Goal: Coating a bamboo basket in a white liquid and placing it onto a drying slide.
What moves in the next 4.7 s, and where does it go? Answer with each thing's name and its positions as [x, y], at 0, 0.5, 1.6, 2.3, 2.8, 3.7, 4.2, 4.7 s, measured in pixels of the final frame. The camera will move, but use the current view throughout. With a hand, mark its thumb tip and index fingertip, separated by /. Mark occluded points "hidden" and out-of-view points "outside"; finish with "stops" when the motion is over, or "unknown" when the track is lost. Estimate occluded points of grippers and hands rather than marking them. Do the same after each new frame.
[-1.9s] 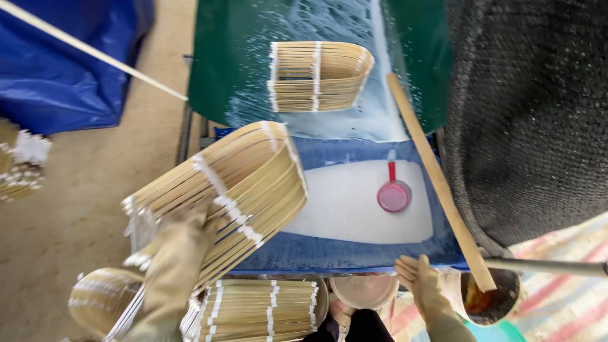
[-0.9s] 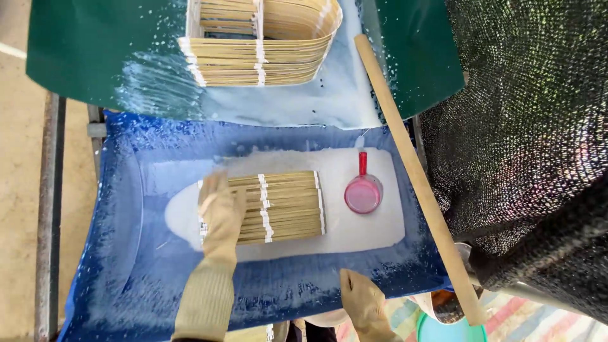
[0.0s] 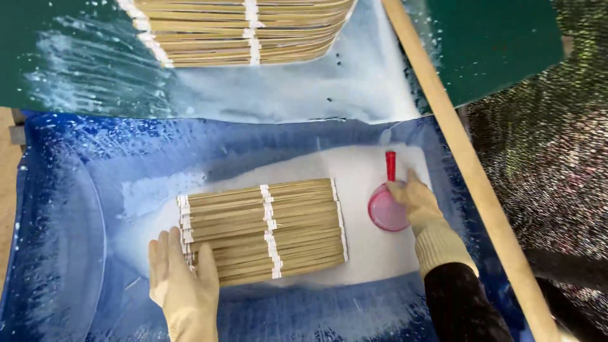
bamboo basket with white binding: [263, 231] [262, 232] [273, 222] [335, 216] [340, 212] [354, 235] [343, 225] [255, 226]
pink plastic scoop with red handle: [389, 204] [378, 214] [403, 206] [415, 245] [412, 246] [448, 253] [484, 255] [476, 249]
left hand: [205, 248]/[174, 231] [208, 249]/[180, 233] [205, 248]/[190, 232] [239, 255]/[235, 237] [236, 251]/[230, 230] [307, 264]/[302, 231] [317, 191]/[318, 183] [177, 264]/[195, 256]
right hand: [388, 184]/[411, 170] [386, 178]/[403, 165] [418, 242]/[424, 239] [397, 296]/[403, 289] [397, 296]/[404, 292] [413, 300]/[423, 296] [429, 289]/[436, 282] [428, 286]/[434, 280]

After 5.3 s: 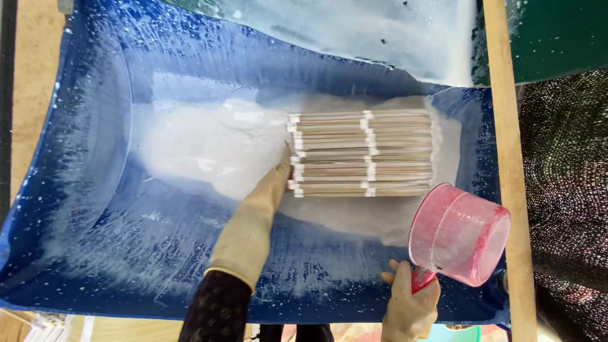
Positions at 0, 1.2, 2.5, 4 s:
bamboo basket with white binding: [362, 153] [380, 184] [254, 161] [331, 175]
pink plastic scoop with red handle: [459, 236] [450, 239] [469, 252] [458, 238]
left hand: [285, 149]/[289, 153] [327, 195]/[342, 162] [141, 175]/[144, 179] [274, 195]/[281, 183]

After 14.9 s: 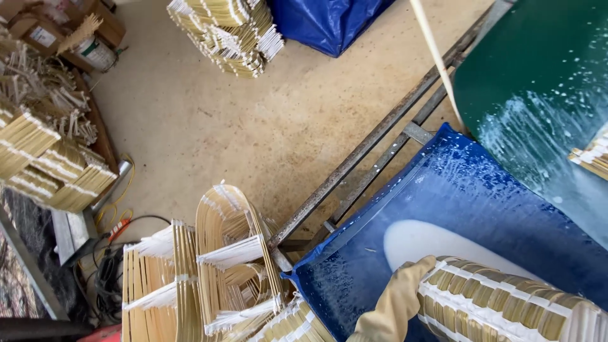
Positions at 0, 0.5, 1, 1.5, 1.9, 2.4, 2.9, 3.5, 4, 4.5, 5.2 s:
bamboo basket with white binding: [508, 306] [513, 334] [531, 328] [530, 330] [539, 324] [533, 332] stops
left hand: [422, 282]/[438, 258] [434, 275]/[438, 284] [436, 280]/[436, 266] [446, 278]/[443, 266] [444, 279]/[446, 259] [453, 268]/[437, 257] [450, 265]/[433, 252] stops

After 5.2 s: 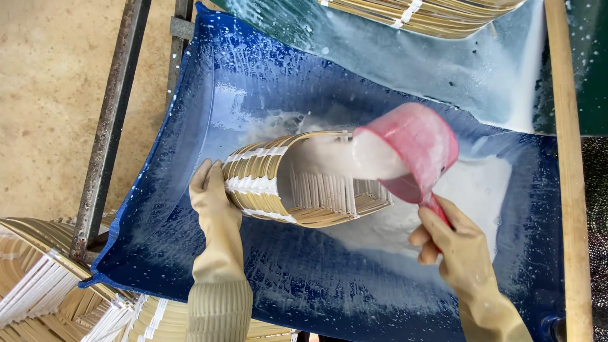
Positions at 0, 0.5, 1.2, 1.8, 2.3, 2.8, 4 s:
bamboo basket with white binding: [306, 179] [309, 179] [308, 179] [311, 180] [346, 175] [324, 187] [370, 165]
pink plastic scoop with red handle: [407, 154] [475, 182] [420, 171] [444, 159] [440, 156] [433, 151] [537, 180]
left hand: [215, 165]/[207, 162] [217, 165]/[205, 161] [239, 204]/[226, 164] [232, 207]/[220, 175] [245, 191]/[243, 170] [244, 204]/[234, 169] [299, 177]/[312, 166]
right hand: [430, 222]/[423, 197] [460, 211]/[465, 211] [458, 218]/[443, 226] [448, 209]/[450, 197] [405, 156]/[395, 153] [462, 206]/[442, 202] [575, 240]/[527, 236]

